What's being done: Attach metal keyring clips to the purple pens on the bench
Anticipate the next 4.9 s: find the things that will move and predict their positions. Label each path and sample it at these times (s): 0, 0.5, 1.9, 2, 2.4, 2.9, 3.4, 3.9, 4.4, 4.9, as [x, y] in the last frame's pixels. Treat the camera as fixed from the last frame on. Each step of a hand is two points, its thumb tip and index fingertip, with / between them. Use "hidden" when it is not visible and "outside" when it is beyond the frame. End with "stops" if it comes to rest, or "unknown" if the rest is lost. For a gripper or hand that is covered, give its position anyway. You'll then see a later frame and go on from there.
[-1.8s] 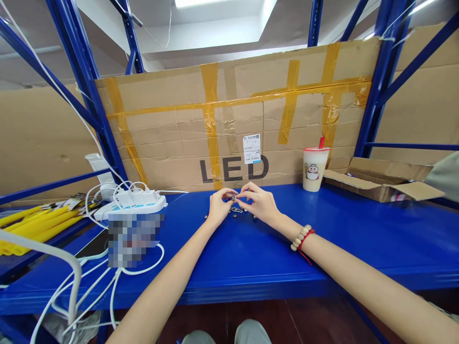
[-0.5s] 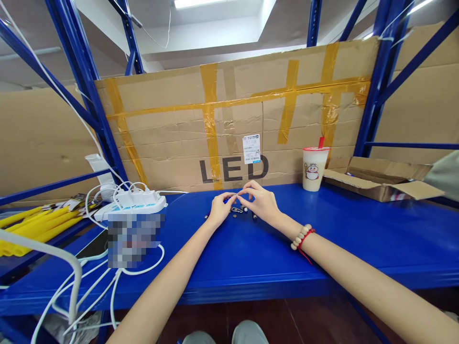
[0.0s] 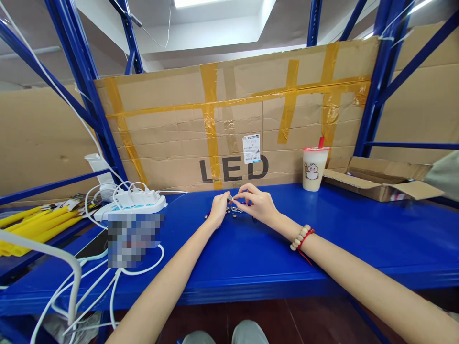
left hand: [231, 190]/[230, 201] [234, 190]/[230, 206] [230, 191]/[231, 207] [229, 192]/[232, 207] [219, 193]/[223, 201] [225, 192]/[224, 206] [233, 196]/[229, 205] [223, 194]/[226, 202] stops
right hand: [236, 200]/[235, 199] [235, 202]/[233, 201] [234, 205]/[234, 206] [233, 206]/[234, 206] [233, 218]/[233, 216] [234, 201]/[234, 202] [231, 204]/[233, 206] [231, 216]/[228, 209] [231, 217]/[230, 218] [232, 218]/[230, 218]

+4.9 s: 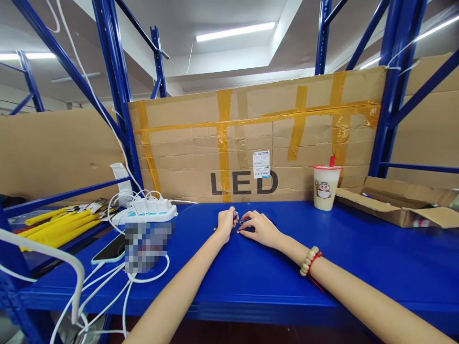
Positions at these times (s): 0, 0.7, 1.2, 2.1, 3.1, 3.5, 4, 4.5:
purple pen: [235, 216] [236, 216] [238, 216] [241, 216] [237, 212] [239, 212] [240, 213] [243, 210]
metal keyring clip: hidden hidden hidden [248, 225] [259, 202] [258, 204] [254, 205] [250, 208]
left hand: [235, 209]/[237, 218] [235, 208]/[237, 217] [236, 210]/[238, 218] [242, 203]/[243, 219] [237, 201]/[239, 213] [241, 203]/[240, 212] [246, 212]/[246, 211] [246, 210]/[249, 209]
right hand: [241, 232]/[239, 232] [241, 233]/[241, 232] [240, 217]/[237, 217] [253, 225]/[253, 224] [256, 201]/[258, 200] [257, 206]/[259, 204] [254, 205]/[254, 205] [250, 209]/[248, 202]

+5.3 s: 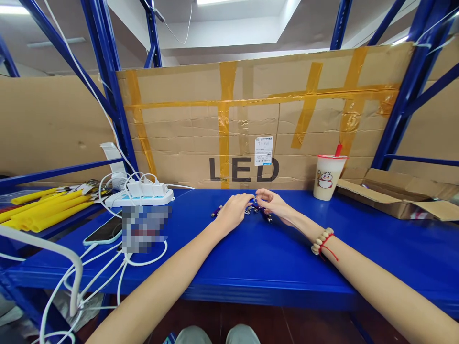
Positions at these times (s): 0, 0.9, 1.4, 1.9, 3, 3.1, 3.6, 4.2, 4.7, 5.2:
left hand: [250, 203]/[255, 200] [250, 201]/[255, 199] [253, 208]/[257, 209] [253, 209]/[257, 209] [248, 202]/[252, 202] [248, 202]/[252, 203] [250, 209]/[252, 212] [251, 210]/[254, 209] [249, 201]/[252, 204] [251, 207]/[254, 213]
right hand: [254, 199]/[254, 195] [253, 201]/[254, 198] [255, 206]/[256, 204] [255, 209]/[256, 206] [253, 201]/[251, 197] [253, 201]/[251, 199] [253, 206]/[254, 207] [251, 205]/[254, 209] [251, 201]/[252, 202] [252, 206]/[253, 205]

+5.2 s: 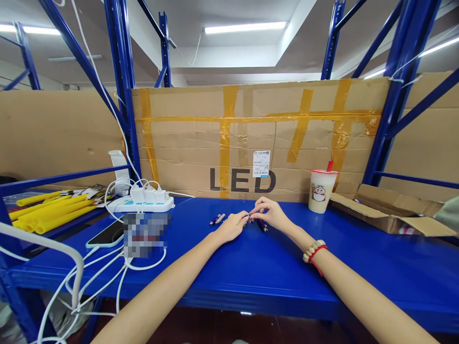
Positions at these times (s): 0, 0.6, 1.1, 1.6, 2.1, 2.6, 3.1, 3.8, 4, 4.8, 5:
purple pen: [248, 216] [247, 216] [244, 210] [241, 205] [234, 207] [232, 207] [233, 207] [236, 209] [237, 209] [240, 203] [243, 204]
metal keyring clip: hidden hidden hidden [243, 205] [234, 203] [232, 203] [234, 204] hidden hidden hidden hidden
left hand: [248, 217]/[251, 223] [250, 217]/[252, 221] [246, 212]/[250, 212] [242, 203]/[244, 206] [246, 210]/[237, 210] [242, 210]/[238, 211] [245, 206]/[237, 210] [241, 208]/[238, 213] [241, 208]/[237, 213] [242, 204]/[240, 211] [245, 207]/[244, 214]
right hand: [249, 215]/[250, 214] [248, 213]/[253, 217] [249, 208]/[251, 215] [262, 215]/[263, 213] [266, 221]/[265, 221] [265, 223]/[264, 221] [249, 218]/[247, 217] [243, 219]/[245, 222] [243, 219]/[245, 221] [249, 205]/[245, 208] [249, 204]/[242, 202]

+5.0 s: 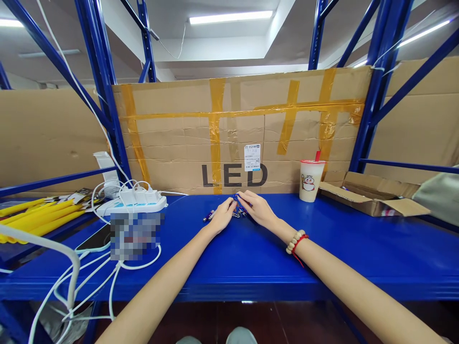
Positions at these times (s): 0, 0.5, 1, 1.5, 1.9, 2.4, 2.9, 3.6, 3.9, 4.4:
purple pen: [235, 199] [236, 199] [231, 199] [235, 203] [251, 195] [260, 203] hidden hidden hidden hidden
purple pen: hidden hidden hidden hidden hidden hidden hidden [224, 211] [222, 198] [232, 204]
left hand: [236, 201]/[236, 208] [237, 195]/[237, 207] [234, 200]/[233, 200] [233, 202]/[234, 202] [222, 204]/[224, 203] [217, 209]/[207, 207] [221, 205]/[216, 208] [221, 205]/[218, 207] [228, 199]/[225, 198] [233, 209]/[236, 207]
right hand: [240, 198]/[234, 197] [240, 198]/[234, 196] [235, 208]/[230, 198] [243, 202]/[240, 204] [260, 190]/[255, 192] [267, 204]/[265, 208] [245, 208]/[241, 207] [254, 210]/[251, 209] stops

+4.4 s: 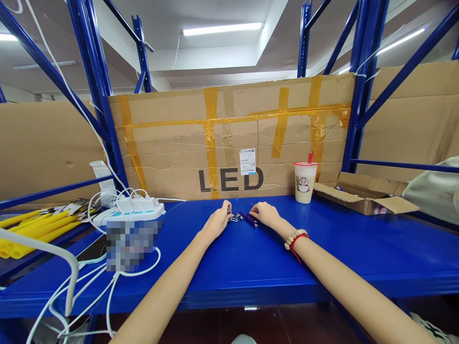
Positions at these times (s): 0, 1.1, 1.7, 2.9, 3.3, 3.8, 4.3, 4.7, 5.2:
right hand: [251, 213]/[251, 215] [235, 204]/[233, 205] [233, 208]/[235, 210] [245, 224]/[246, 220] [248, 222]/[245, 219] [250, 218]/[244, 217] [241, 214]/[241, 213] [236, 209]/[235, 209] [233, 210]/[233, 210]

